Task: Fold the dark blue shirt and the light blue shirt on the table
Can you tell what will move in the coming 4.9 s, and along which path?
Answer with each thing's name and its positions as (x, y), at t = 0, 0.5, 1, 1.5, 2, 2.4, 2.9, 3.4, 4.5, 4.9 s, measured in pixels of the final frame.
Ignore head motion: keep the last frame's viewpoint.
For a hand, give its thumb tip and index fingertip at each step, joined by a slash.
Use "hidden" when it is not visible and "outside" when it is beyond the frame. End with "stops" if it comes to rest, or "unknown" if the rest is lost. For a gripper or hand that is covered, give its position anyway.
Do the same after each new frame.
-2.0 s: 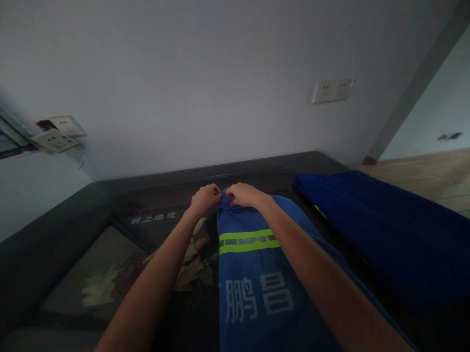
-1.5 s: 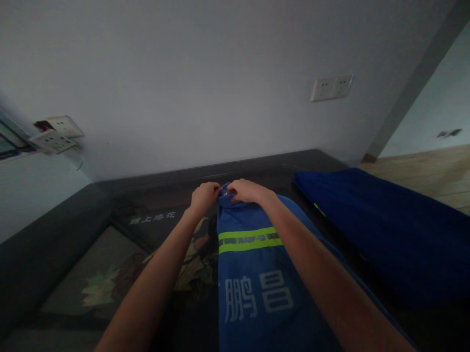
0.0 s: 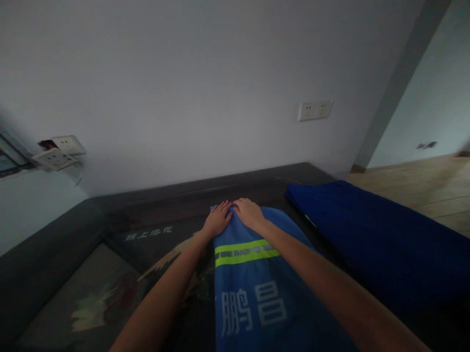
light blue shirt with reflective stripe: (270, 313) (271, 312) (272, 313) (273, 313) (276, 318) (282, 335) outside outside outside outside
left hand: (231, 214)/(233, 204) (211, 208)/(209, 207) (214, 206)/(213, 197) (216, 209)/(214, 197) (236, 219)/(234, 205) (236, 219)/(235, 206) (230, 214)/(230, 207) (245, 251)/(243, 236) (263, 339)/(266, 300) outside/(278, 326)
right hand: (234, 207)/(233, 206) (226, 202)/(232, 203) (228, 200)/(229, 197) (228, 204)/(226, 199) (250, 215)/(251, 203) (264, 224)/(264, 212) (297, 214)/(287, 207) (290, 268)/(281, 247) (334, 309)/(304, 275) (337, 350)/(308, 315)

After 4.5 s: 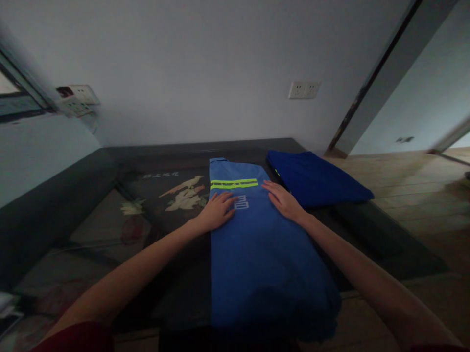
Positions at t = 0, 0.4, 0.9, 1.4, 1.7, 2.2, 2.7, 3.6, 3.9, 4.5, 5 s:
light blue shirt with reflective stripe: (253, 233) (255, 233) (255, 233) (256, 236) (255, 239) (257, 238) (259, 242) (258, 231) (261, 234) (261, 236) (261, 241)
left hand: (234, 209)/(238, 198) (237, 220)/(243, 208) (233, 218)/(241, 208) (234, 278)/(251, 268) (217, 328)/(249, 326) (221, 303)/(249, 290) (228, 335)/(258, 345) (240, 269)/(237, 242) (231, 255)/(234, 239) (228, 283)/(234, 247) (225, 319)/(246, 316)
right hand: (269, 195)/(260, 185) (268, 215)/(259, 206) (267, 216)/(259, 207) (283, 236)/(271, 224) (333, 294)/(308, 277) (338, 287)/(313, 276) (331, 313)/(310, 310) (306, 244)/(306, 256) (323, 248)/(320, 259) (318, 263)/(318, 257) (312, 270)/(304, 231)

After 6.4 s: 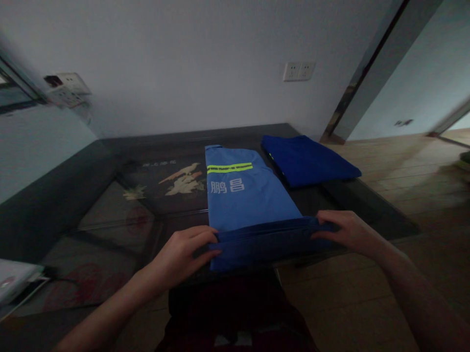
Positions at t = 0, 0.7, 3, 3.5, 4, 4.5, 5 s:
light blue shirt with reflective stripe: (252, 210) (252, 212) (255, 201) (251, 207) (249, 205) stops
left hand: (216, 249)/(217, 248) (214, 255)/(214, 251) (209, 150)/(212, 151) (211, 171)/(211, 173) (210, 169)/(210, 168) (222, 167)/(222, 161) (226, 177)/(224, 168)
right hand: (310, 235)/(325, 231) (326, 256)/(326, 238) (278, 136)/(277, 133) (260, 161)/(258, 157) (259, 157)/(258, 154) (252, 155)/(253, 150) (250, 169)/(254, 162)

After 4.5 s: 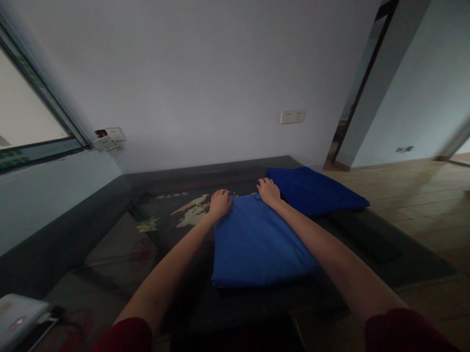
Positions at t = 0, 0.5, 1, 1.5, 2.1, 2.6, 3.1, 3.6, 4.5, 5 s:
left hand: (230, 199)/(230, 194) (234, 208)/(232, 199) (233, 208)/(229, 199) (216, 204)/(216, 195) (213, 260)/(217, 245) (219, 281)/(222, 263) (218, 288)/(217, 269) (224, 276)/(232, 264) (241, 273)/(240, 248) (240, 272)/(239, 248)
right hand: (258, 187)/(258, 183) (257, 200)/(260, 193) (257, 200)/(259, 192) (252, 193)/(250, 188) (214, 207)/(214, 203) stops

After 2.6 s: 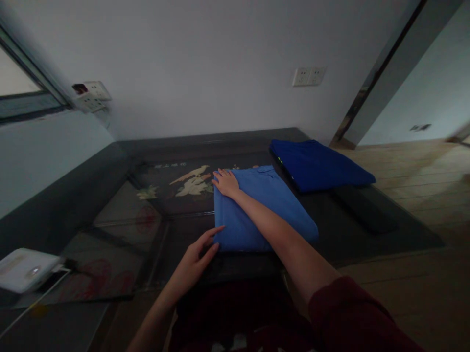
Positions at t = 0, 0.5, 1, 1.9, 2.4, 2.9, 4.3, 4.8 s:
left hand: (219, 245)/(222, 229) (218, 250)/(218, 234) (224, 241)/(233, 230) (241, 238)/(240, 216) (240, 237)/(239, 216) (240, 237)/(240, 216) (238, 176)/(234, 169) (238, 176)/(234, 170)
right hand: (212, 180)/(214, 173) (213, 180)/(214, 173) (213, 181)/(214, 173) (213, 180)/(213, 173) (213, 181)/(213, 172) (213, 180)/(213, 171) (313, 241)/(310, 214) (320, 240)/(318, 226)

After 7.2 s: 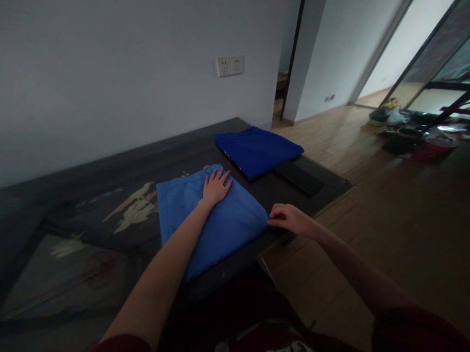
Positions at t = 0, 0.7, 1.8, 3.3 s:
left hand: (230, 180)/(228, 170) (252, 196)/(246, 184) (259, 218)/(263, 206) (220, 197)/(222, 182)
right hand: (265, 224)/(272, 225) (262, 223)/(267, 222) (271, 223)/(272, 222) (241, 204)/(235, 194)

